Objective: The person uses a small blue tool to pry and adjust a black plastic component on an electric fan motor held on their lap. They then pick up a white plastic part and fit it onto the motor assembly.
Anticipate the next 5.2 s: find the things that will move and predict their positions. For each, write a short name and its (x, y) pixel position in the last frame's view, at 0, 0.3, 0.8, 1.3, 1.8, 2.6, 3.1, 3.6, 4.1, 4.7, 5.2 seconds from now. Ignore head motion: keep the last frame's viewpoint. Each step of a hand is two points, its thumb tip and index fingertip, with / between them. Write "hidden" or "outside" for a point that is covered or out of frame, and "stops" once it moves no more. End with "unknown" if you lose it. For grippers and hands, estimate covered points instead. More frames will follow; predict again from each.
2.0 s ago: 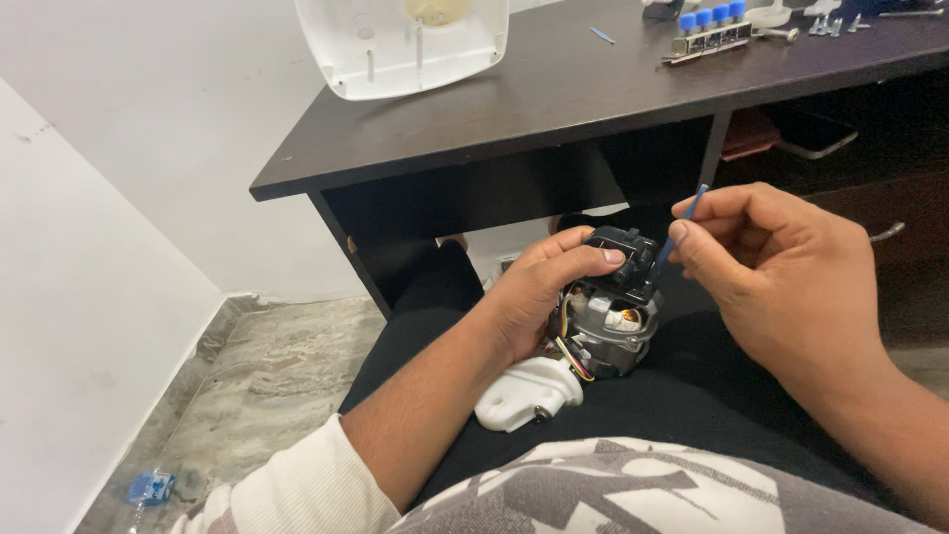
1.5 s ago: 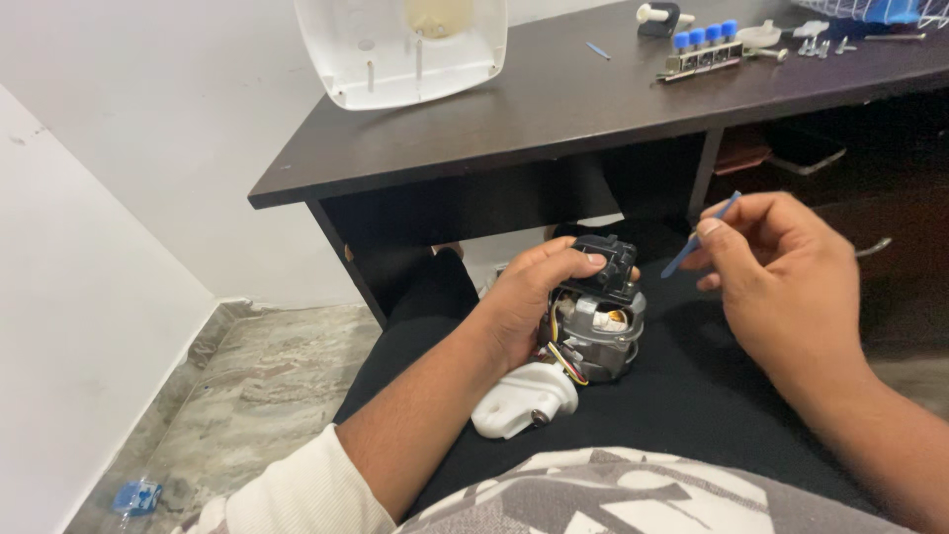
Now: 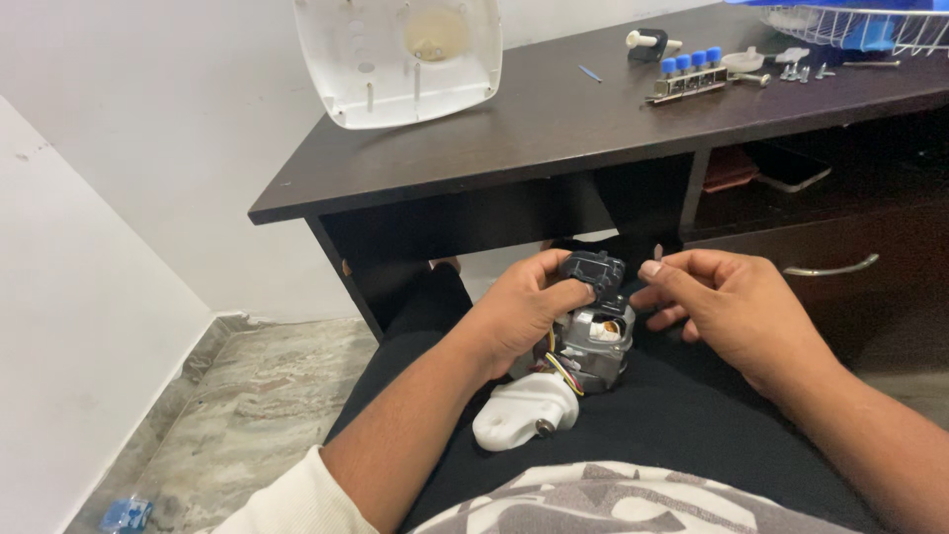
blue pry tool: (654, 264) (655, 277) (656, 265) (620, 187) (581, 103) (567, 129) stops
metal fan motor assembly: (590, 338) (587, 341) (587, 343) (575, 337) (505, 267) (512, 267) (586, 270) (469, 286) (494, 288) (500, 298) (510, 299)
left hand: (591, 292)/(597, 276) (589, 292)/(590, 297) (608, 317)/(595, 290) (600, 302)/(601, 283) (453, 214)/(516, 215) (436, 219)/(542, 156) (581, 237)/(576, 242) (421, 238)/(465, 240) (446, 240)/(492, 246) (453, 245)/(501, 251) (464, 252)/(515, 259)
right hand: (650, 274)/(644, 287) (655, 287)/(639, 283) (639, 273)/(643, 261) (658, 253)/(658, 232) (618, 122)/(590, 105) (544, 386)/(513, 317) (554, 338)/(578, 315) (540, 392)/(519, 283) (522, 358)/(532, 293) (507, 413)/(527, 292) (504, 366)/(573, 262)

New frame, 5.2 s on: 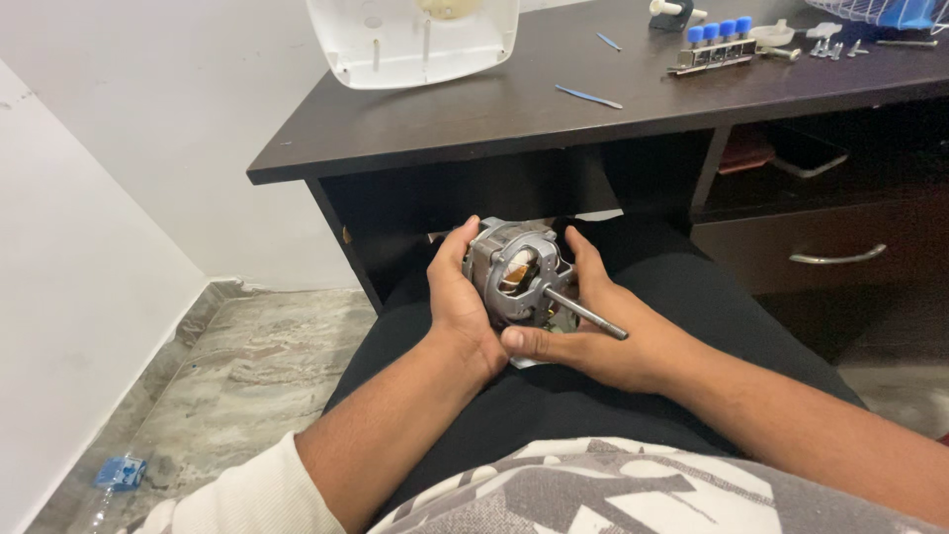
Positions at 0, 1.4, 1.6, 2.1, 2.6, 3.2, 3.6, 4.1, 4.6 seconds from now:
metal fan motor assembly: (516, 271) (478, 265) (492, 265) (509, 273) (514, 283) (543, 302) (551, 303) stops
black gearbox cover with white knob: (672, 12) (672, 12) (672, 12) hidden hidden (549, 209) (554, 217) (569, 214) (562, 220)
left hand: (471, 220)/(522, 231) (431, 214)/(491, 217) (439, 207)/(507, 219) (429, 209)/(518, 224) (443, 203)/(517, 226) (477, 191)/(549, 261) (489, 191)/(564, 266) (492, 195)/(563, 271) (494, 195)/(571, 253)
right hand: (508, 339)/(582, 237) (631, 87)/(665, 47) outside/(662, 10) unknown

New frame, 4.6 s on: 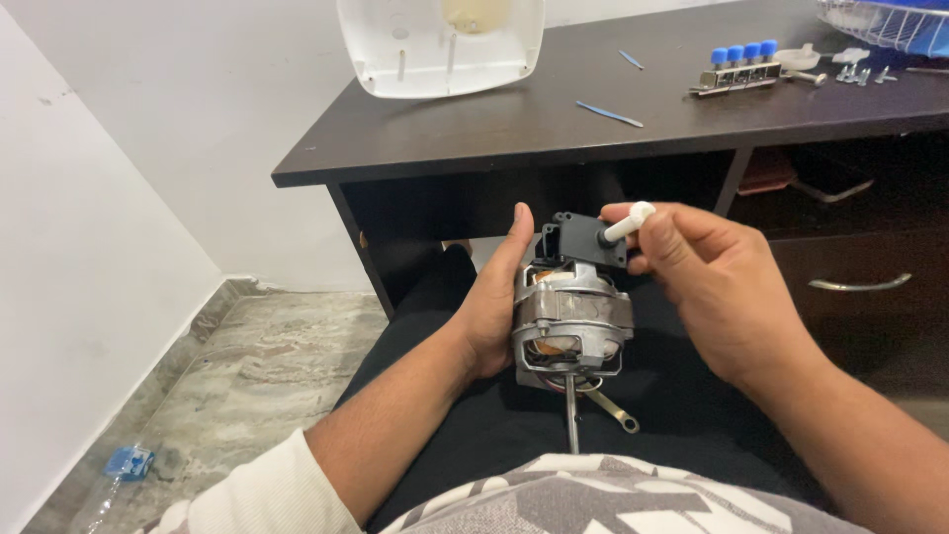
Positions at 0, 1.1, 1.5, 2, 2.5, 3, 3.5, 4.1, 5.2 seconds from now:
black gearbox cover with white knob: (595, 239) (575, 240) (573, 244) (578, 250) (574, 250) stops
left hand: (519, 209)/(592, 270) (562, 238)/(580, 264) (556, 244)/(576, 268) (565, 249)/(582, 271) (560, 248)/(581, 274) stops
right hand: (637, 225)/(608, 222) (602, 262)/(588, 234) (607, 260)/(594, 231) (626, 208)/(591, 230) (618, 219)/(586, 255) (612, 248)/(595, 206) (626, 239)/(612, 205) (606, 269)/(589, 247) (642, 233)/(678, 165)

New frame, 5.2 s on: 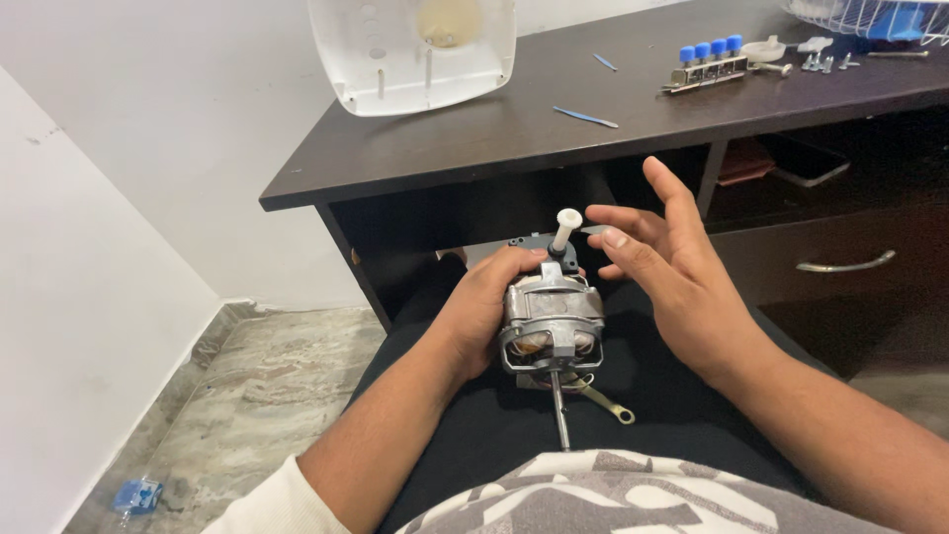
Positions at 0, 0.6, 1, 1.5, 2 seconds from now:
right hand: (617, 235)/(650, 166) (717, 186)/(690, 218) (726, 197)/(677, 232) (731, 198)/(689, 234) (730, 152)/(720, 156)

